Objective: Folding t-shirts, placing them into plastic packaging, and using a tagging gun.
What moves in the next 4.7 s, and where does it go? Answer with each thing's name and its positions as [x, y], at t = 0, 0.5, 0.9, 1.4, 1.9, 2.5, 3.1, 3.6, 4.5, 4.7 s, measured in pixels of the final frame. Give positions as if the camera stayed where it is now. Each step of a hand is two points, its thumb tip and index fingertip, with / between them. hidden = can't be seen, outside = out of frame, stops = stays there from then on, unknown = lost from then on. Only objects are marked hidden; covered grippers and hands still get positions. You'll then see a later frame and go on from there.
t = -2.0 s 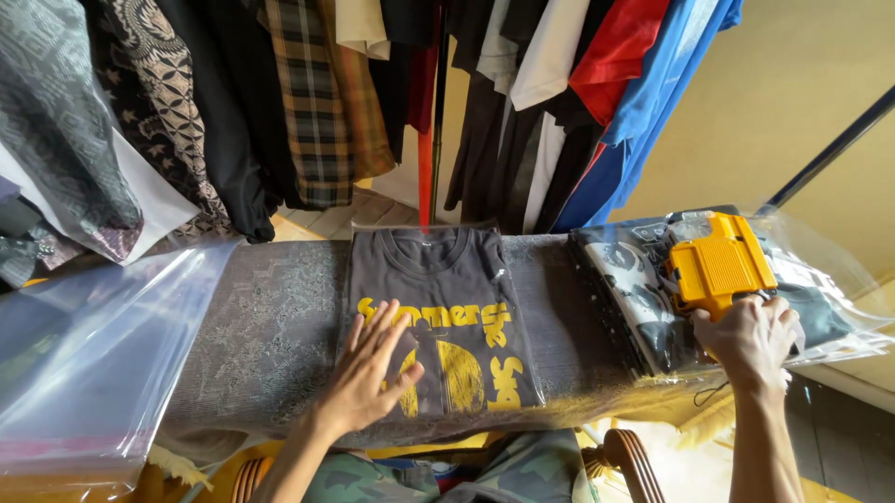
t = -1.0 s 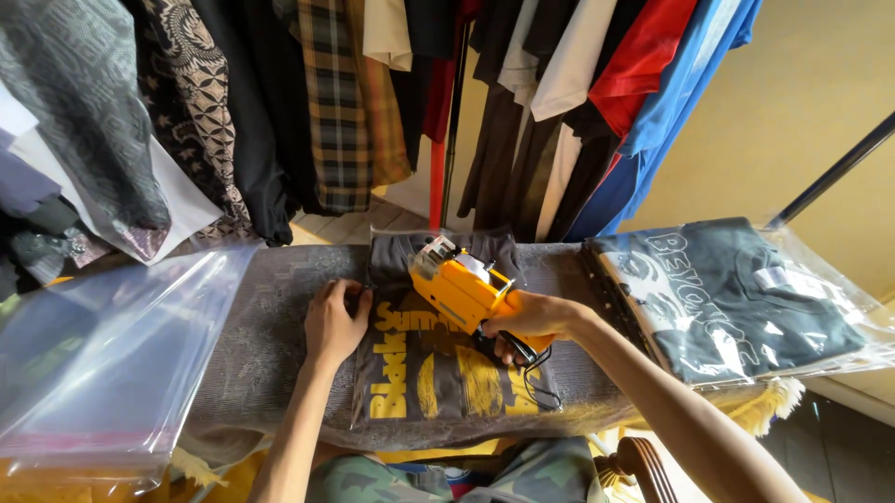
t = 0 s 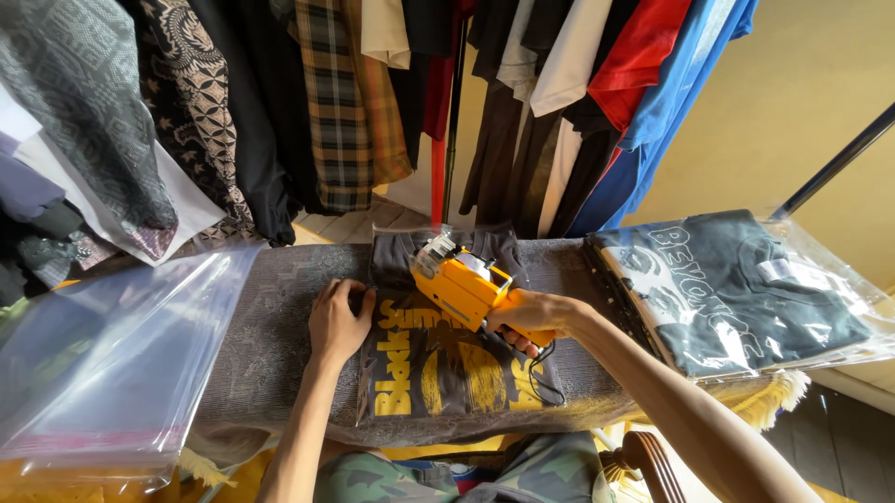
yellow tagging gun: [468, 288] [541, 348] [551, 320] [504, 316] [515, 309] stops
bagged dark t-shirt with yellow print: [453, 333] [452, 332] [439, 326] [375, 240] [555, 251] [623, 257] [738, 286] [750, 306] stops
left hand: [370, 292]/[359, 292] [379, 270]/[365, 296] [380, 244]/[372, 255] [387, 130]/[365, 142] [568, 139]/[552, 138] [771, 38]/[701, 50] [763, 190]/[746, 151] [650, 298]/[635, 247] [682, 375]/[665, 294] [686, 340]/[663, 273]
right hand: [490, 326]/[500, 331] [569, 399]/[588, 412] [568, 373]/[579, 364] [515, 370]/[536, 343] [588, 370]/[582, 322] [647, 390]/[639, 373] [742, 351]/[721, 351] [722, 373]/[735, 413] [661, 270]/[675, 233] [671, 262]/[679, 230]

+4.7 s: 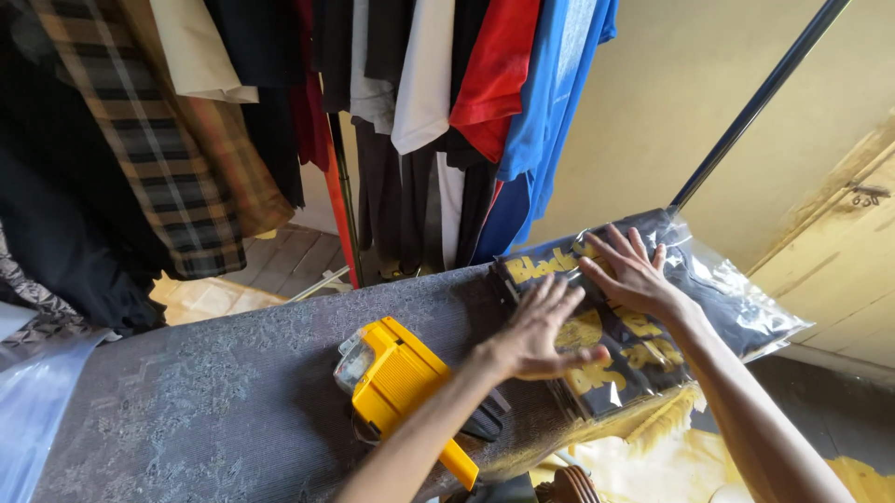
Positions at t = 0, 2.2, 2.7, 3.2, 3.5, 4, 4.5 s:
yellow tagging gun: [399, 384] [600, 316] [609, 310] stops
blue t-shirt with white print: [554, 105] [554, 105] [397, 144] [137, 209] [310, 360] [329, 400] [339, 404]
wire clothes hanger: hidden hidden hidden hidden [298, 307] [442, 376] [443, 382]
right hand: [581, 271]/[585, 234] [587, 374]/[624, 349] [525, 370]/[538, 349] [400, 406]/[403, 396] [348, 436]/[350, 397] [448, 378]/[431, 382] [454, 379]/[439, 388]

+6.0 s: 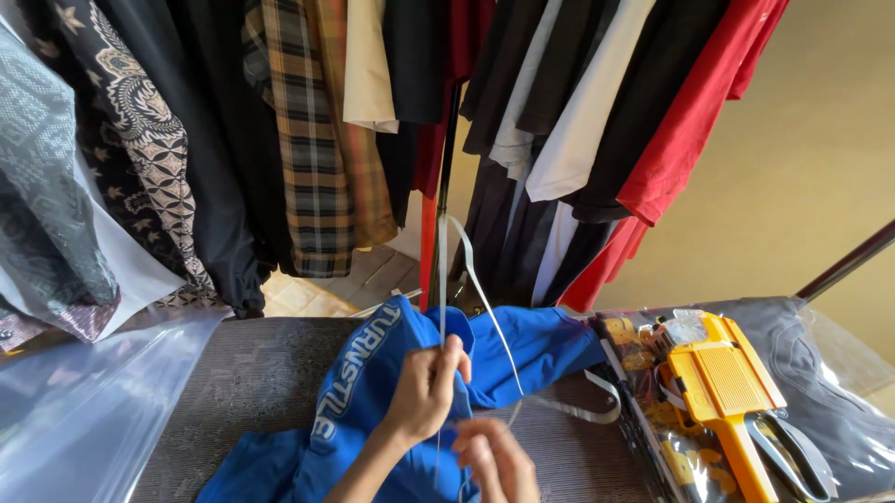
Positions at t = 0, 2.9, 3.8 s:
blue t-shirt with white print: [392, 405] [446, 398] [459, 382]
left hand: [461, 345]/[462, 386] [475, 404]/[464, 387] [492, 364]/[456, 310]
right hand: [478, 437]/[461, 426] [763, 167]/[777, 93] [469, 288]/[471, 268]

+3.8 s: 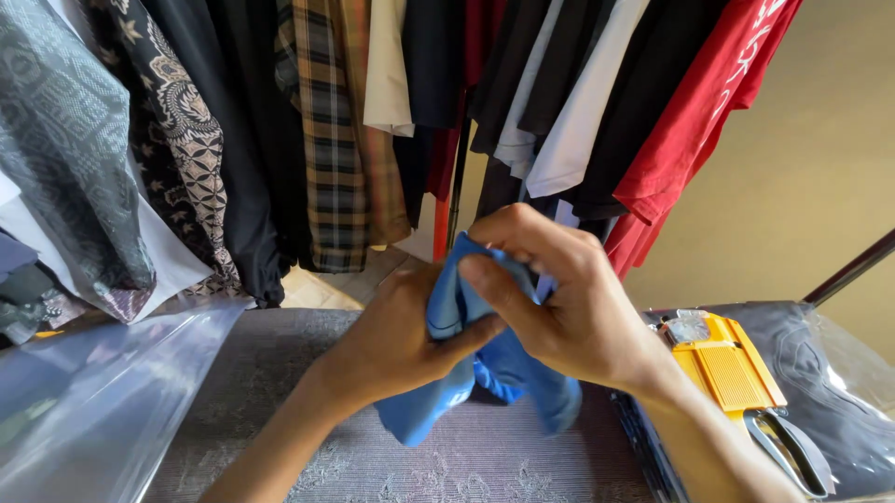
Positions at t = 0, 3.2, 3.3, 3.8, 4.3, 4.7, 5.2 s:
blue t-shirt with white print: [468, 349] [324, 367] [340, 405] [362, 426] [372, 427] [358, 425] [355, 420]
stack of clear plastic bags: [91, 408] [91, 408] [91, 408] [91, 408] [91, 408] [20, 430] outside
left hand: [498, 337]/[468, 289] outside outside/[39, 481] [90, 447]/[70, 410] [80, 399]/[39, 381] [82, 417]/[42, 415] [117, 410]/[92, 412]
right hand: [480, 263]/[482, 246] [571, 481]/[556, 452] [578, 479]/[557, 449] [592, 487]/[575, 469] [613, 486]/[591, 465] [572, 496]/[582, 466] [356, 486]/[374, 466]

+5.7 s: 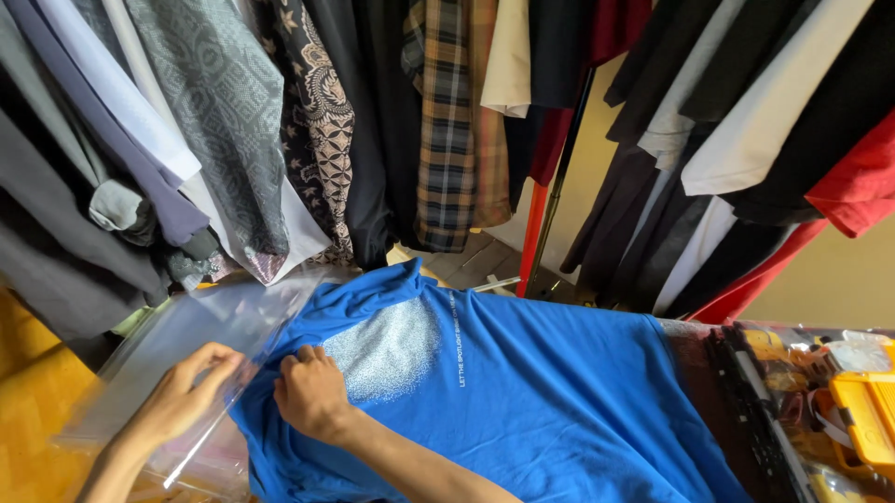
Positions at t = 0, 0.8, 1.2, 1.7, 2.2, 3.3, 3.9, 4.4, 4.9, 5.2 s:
blue t-shirt with white print: [468, 398] [483, 401] [485, 401] [487, 400] [479, 400] [478, 377] [475, 387] [469, 395] stops
stack of clear plastic bags: [182, 377] [193, 383] [198, 379] [204, 379] [209, 360] stops
left hand: [234, 359]/[237, 361] [252, 378]/[243, 354] [253, 374]/[238, 360] [273, 403]/[241, 328] [257, 329]/[267, 335] [295, 242]/[268, 245] [335, 391]/[298, 413] [241, 369]/[224, 377] [170, 362]/[151, 379] [284, 318]/[262, 334]
right hand: [272, 384]/[286, 372] [387, 325]/[379, 329] [377, 325]/[374, 328] [374, 323]/[368, 323] [346, 377]/[336, 364] [703, 322]/[721, 329] [685, 413]/[716, 432] [733, 463]/[760, 460] outside/[741, 495] [669, 331]/[684, 335]

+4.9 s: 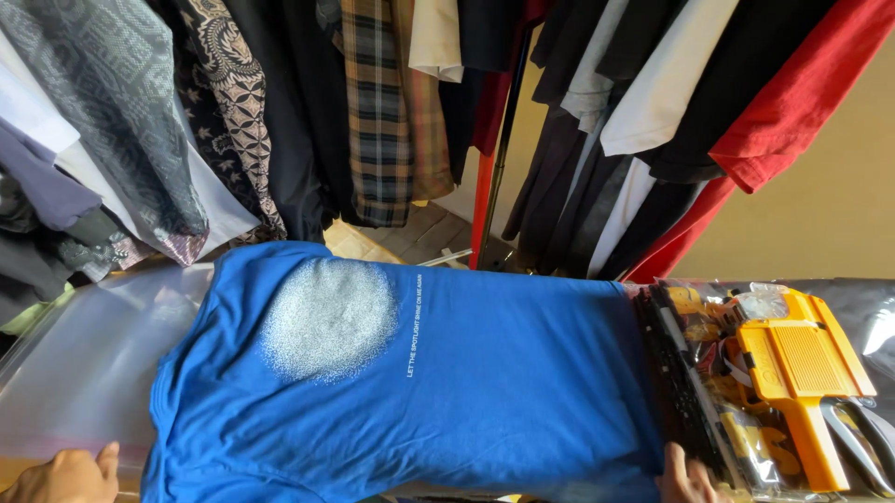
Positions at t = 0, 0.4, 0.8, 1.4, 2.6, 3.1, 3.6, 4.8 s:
left hand: [81, 367]/[63, 386] [213, 309]/[191, 328] [207, 290]/[179, 294] [165, 330]/[130, 344] [94, 404]/[84, 412] [96, 447]/[79, 463] [185, 311]/[170, 326] [222, 240]/[206, 246]
right hand: [656, 480]/[673, 440] [605, 294]/[620, 297] [596, 280]/[601, 271] [605, 293]/[618, 266] unknown

